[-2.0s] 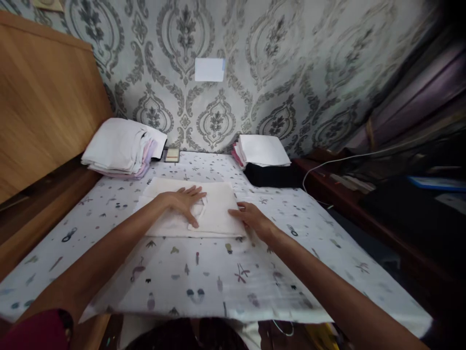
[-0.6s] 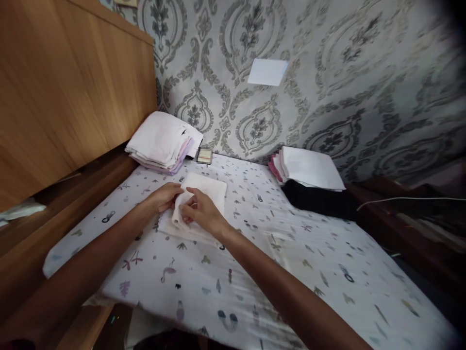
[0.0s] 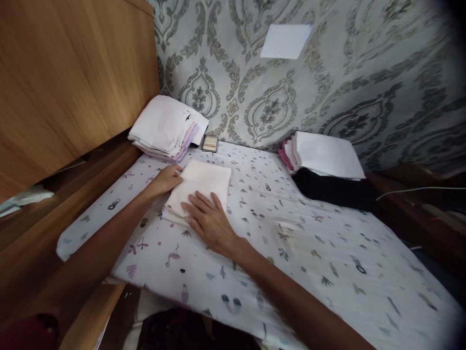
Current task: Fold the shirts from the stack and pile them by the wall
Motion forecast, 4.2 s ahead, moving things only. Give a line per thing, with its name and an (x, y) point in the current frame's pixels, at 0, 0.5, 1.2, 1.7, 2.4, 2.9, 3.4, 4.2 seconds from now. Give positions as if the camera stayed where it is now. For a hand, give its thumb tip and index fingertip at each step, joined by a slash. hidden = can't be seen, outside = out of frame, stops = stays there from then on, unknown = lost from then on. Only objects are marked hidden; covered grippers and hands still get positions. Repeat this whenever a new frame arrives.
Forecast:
cream shirt: (199, 191) (203, 194) (201, 199) (203, 200) (203, 197) (203, 200) (201, 196) (198, 198)
left hand: (181, 181)/(184, 174) (204, 176)/(205, 171) (207, 179)/(205, 172) (208, 181)/(205, 172) (207, 181)/(205, 174) (207, 182)/(206, 173) (225, 188)/(228, 179) (213, 178)/(210, 171)
right hand: (187, 218)/(180, 206) (187, 222)/(180, 210) (224, 162)/(219, 166) (230, 165)/(225, 168) (204, 249)/(213, 237) (208, 247)/(216, 244) (187, 238)/(191, 210) (222, 213)/(228, 214)

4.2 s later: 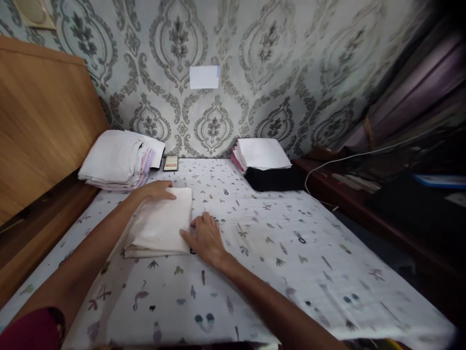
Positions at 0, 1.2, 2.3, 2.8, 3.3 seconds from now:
cream shirt: (162, 222) (234, 206) (267, 148) stops
left hand: (175, 197)/(173, 191) (211, 198)/(208, 187) (252, 151)/(246, 146) (237, 175)/(234, 164) (136, 152)/(130, 147)
right hand: (184, 229)/(191, 228) (268, 214)/(259, 205) (290, 148)/(290, 142) (252, 148)/(257, 142) (266, 151)/(264, 147)

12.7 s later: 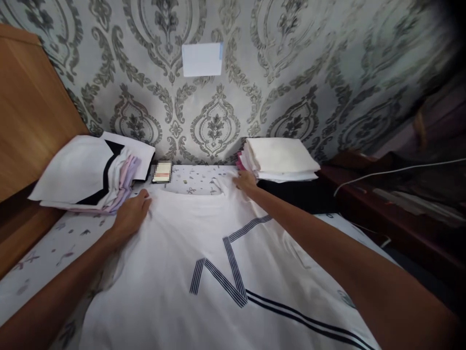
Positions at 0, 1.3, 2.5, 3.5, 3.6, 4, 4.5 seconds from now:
white shirt with navy zigzag stripes: (215, 272) (215, 300) outside outside outside (232, 300) (234, 297)
left hand: (149, 198)/(148, 199) (103, 317)/(101, 320) outside unknown
right hand: (234, 176)/(234, 175) outside unknown

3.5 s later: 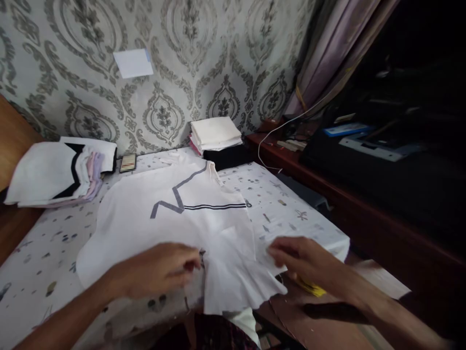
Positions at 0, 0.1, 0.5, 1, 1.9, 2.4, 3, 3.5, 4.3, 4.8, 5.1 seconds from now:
white shirt with navy zigzag stripes: (171, 222) (171, 222) (182, 216) (183, 214) (178, 216) (176, 216) (176, 214) (178, 214) (177, 214) (180, 215) (175, 214)
left hand: (196, 273)/(197, 276) (197, 217)/(198, 222) (210, 166)/(216, 164) (200, 182)/(200, 171) (101, 205)/(100, 205) (102, 208)/(97, 205) (103, 208)/(101, 211) (103, 215)/(104, 214) (95, 226)/(94, 222) (94, 205)/(97, 202) (129, 204)/(126, 199)
right hand: (261, 250)/(271, 263) (252, 216)/(251, 217) (237, 194)/(240, 194) (239, 193)/(237, 193) (116, 236)/(113, 229) (110, 238)/(105, 233) (115, 239)/(114, 238) (115, 238)/(112, 236) (113, 238)/(108, 235) stops

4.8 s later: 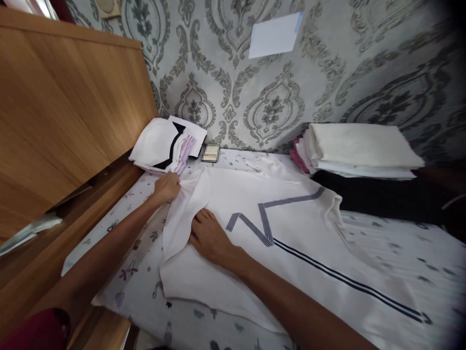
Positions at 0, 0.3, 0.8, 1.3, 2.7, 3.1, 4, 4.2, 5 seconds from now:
white shirt with navy zigzag stripes: (256, 241) (256, 241) (258, 241) (257, 241) (255, 241) (252, 245) (248, 247) (248, 246) (247, 241)
left hand: (177, 186)/(179, 184) (209, 203)/(206, 194) (182, 183)/(181, 180) (209, 194)/(203, 185) (189, 207)/(192, 196) (181, 204)/(185, 194) (204, 218)/(207, 202) (203, 208)/(205, 196) (207, 169)/(209, 167)
right hand: (187, 232)/(184, 227) (185, 232)/(184, 226) (184, 233)/(182, 225) (183, 233)/(182, 224) (183, 241)/(180, 238) (180, 297)/(176, 293) (277, 248)/(271, 228) (324, 246)/(319, 228) (277, 164)/(281, 162)

